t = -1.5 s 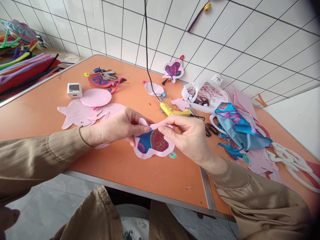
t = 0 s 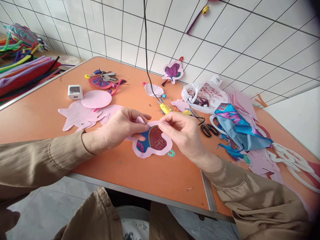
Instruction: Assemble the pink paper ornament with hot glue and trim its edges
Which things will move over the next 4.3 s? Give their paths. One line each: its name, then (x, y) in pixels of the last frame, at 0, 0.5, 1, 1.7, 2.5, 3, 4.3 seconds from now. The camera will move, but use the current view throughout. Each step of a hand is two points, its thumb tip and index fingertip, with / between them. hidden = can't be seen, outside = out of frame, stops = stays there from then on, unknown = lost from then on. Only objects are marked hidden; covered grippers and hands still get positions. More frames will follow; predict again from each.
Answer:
pink butterfly ornament with blue and red fabric: (151, 139) (154, 136) (152, 132) (148, 122) (152, 127) (154, 131) (150, 130)
yellow hot glue gun: (167, 110) (167, 110) (167, 110) (167, 110) (167, 110) (167, 110) (218, 79)
left hand: (154, 130)/(147, 132) (155, 126)/(146, 128) (147, 119)/(141, 121) (139, 111)/(135, 114) (156, 126)/(142, 120) (156, 123)/(147, 128) (151, 125)/(148, 123)
right hand: (157, 123)/(158, 129) (159, 121)/(162, 128) (155, 124)/(162, 128) (157, 133)/(160, 134) (157, 125)/(158, 127) (166, 115)/(165, 126) (193, 94)/(192, 91)

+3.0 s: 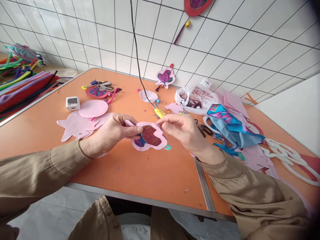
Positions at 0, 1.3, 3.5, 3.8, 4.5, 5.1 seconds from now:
pink butterfly ornament with blue and red fabric: (147, 136) (145, 135) (146, 142) (147, 144) (147, 144) (150, 148)
yellow hot glue gun: (161, 114) (201, 86) (172, 119) (172, 119) stops
left hand: (149, 129)/(141, 134) (145, 130)/(142, 128) (146, 138)/(144, 138) (149, 139)/(146, 137) (146, 138)/(146, 137) (151, 147)/(149, 145)
right hand: (156, 121)/(158, 131) (181, 99)/(181, 96) (155, 132)/(158, 124) (155, 132)/(159, 128) (154, 135)/(155, 127) (157, 132)/(160, 130)

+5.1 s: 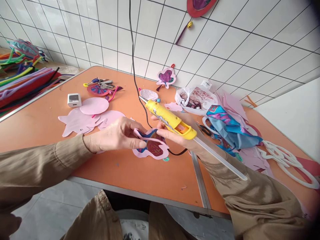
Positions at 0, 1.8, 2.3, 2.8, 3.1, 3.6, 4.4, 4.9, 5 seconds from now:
pink butterfly ornament with blue and red fabric: (150, 145) (147, 148) (145, 138) (145, 133) (144, 134) (145, 134) (145, 135) (145, 138) (144, 138)
yellow hot glue gun: (170, 119) (166, 129) (206, 132) (190, 136) (186, 138) (188, 138) (194, 136) (186, 143) (178, 144)
right hand: (157, 130)/(160, 128) (152, 138)/(154, 133) (179, 132)/(182, 134) (185, 131)/(194, 137) (185, 129)/(199, 137) (186, 126)/(202, 139) (192, 126)/(208, 137) (185, 132)/(202, 142) (178, 134)/(196, 141)

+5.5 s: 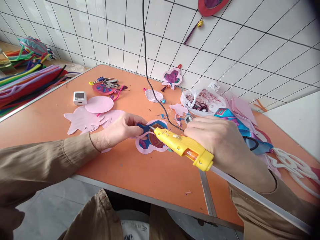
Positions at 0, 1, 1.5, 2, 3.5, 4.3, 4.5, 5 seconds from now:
pink butterfly ornament with blue and red fabric: (150, 139) (153, 139) (156, 146) (159, 150) (160, 142) stops
yellow hot glue gun: (183, 147) (218, 135) (198, 104) (156, 124) (153, 123) stops
left hand: (145, 134)/(151, 132) (150, 120)/(153, 133) (155, 134)/(153, 138) (147, 114)/(149, 132) (161, 142)/(155, 137) (160, 138)/(152, 138) (161, 140)/(150, 138) (161, 142)/(150, 139)
right hand: (185, 134)/(198, 148) (192, 128)/(213, 138) (188, 107)/(191, 103) (167, 131)/(152, 116) (160, 133)/(159, 134) (162, 127)/(166, 137) (164, 124)/(169, 138) (161, 125)/(170, 136)

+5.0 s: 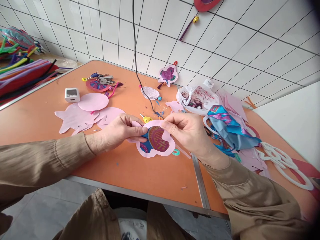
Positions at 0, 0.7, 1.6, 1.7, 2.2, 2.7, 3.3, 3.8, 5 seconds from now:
pink butterfly ornament with blue and red fabric: (154, 139) (153, 139) (154, 137) (153, 138) (152, 140) (153, 136) (151, 143) stops
left hand: (157, 139)/(146, 136) (157, 137)/(146, 138) (153, 136)/(148, 137) (152, 135)/(147, 138) (150, 136)/(148, 138) (150, 132)/(145, 136) (151, 129)/(144, 138) (150, 127)/(138, 136) (153, 129)/(137, 136)
right hand: (157, 122)/(166, 133) (156, 123)/(163, 132) (157, 119)/(168, 132) (159, 116)/(170, 133) (156, 120)/(173, 134) (162, 116)/(170, 131) (158, 119)/(164, 132) (178, 102)/(188, 125) (186, 92)/(188, 113)

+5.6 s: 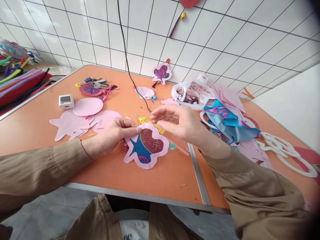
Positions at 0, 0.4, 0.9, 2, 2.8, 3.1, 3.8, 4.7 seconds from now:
pink butterfly ornament with blue and red fabric: (146, 146) (146, 145) (146, 143) (146, 150) (147, 153) (146, 154) (145, 150) (147, 148)
left hand: (148, 131)/(135, 140) (147, 131)/(136, 141) (145, 133)/(142, 137) (146, 133)/(138, 141) (153, 135)/(131, 142) (154, 134)/(130, 142) (149, 136)/(138, 143) (149, 133)/(136, 141)
right hand: (153, 124)/(152, 118) (148, 132)/(146, 128) (150, 125)/(153, 132) (144, 126)/(150, 137) (143, 125)/(163, 136) (142, 125)/(162, 135) (146, 119)/(154, 131) unknown

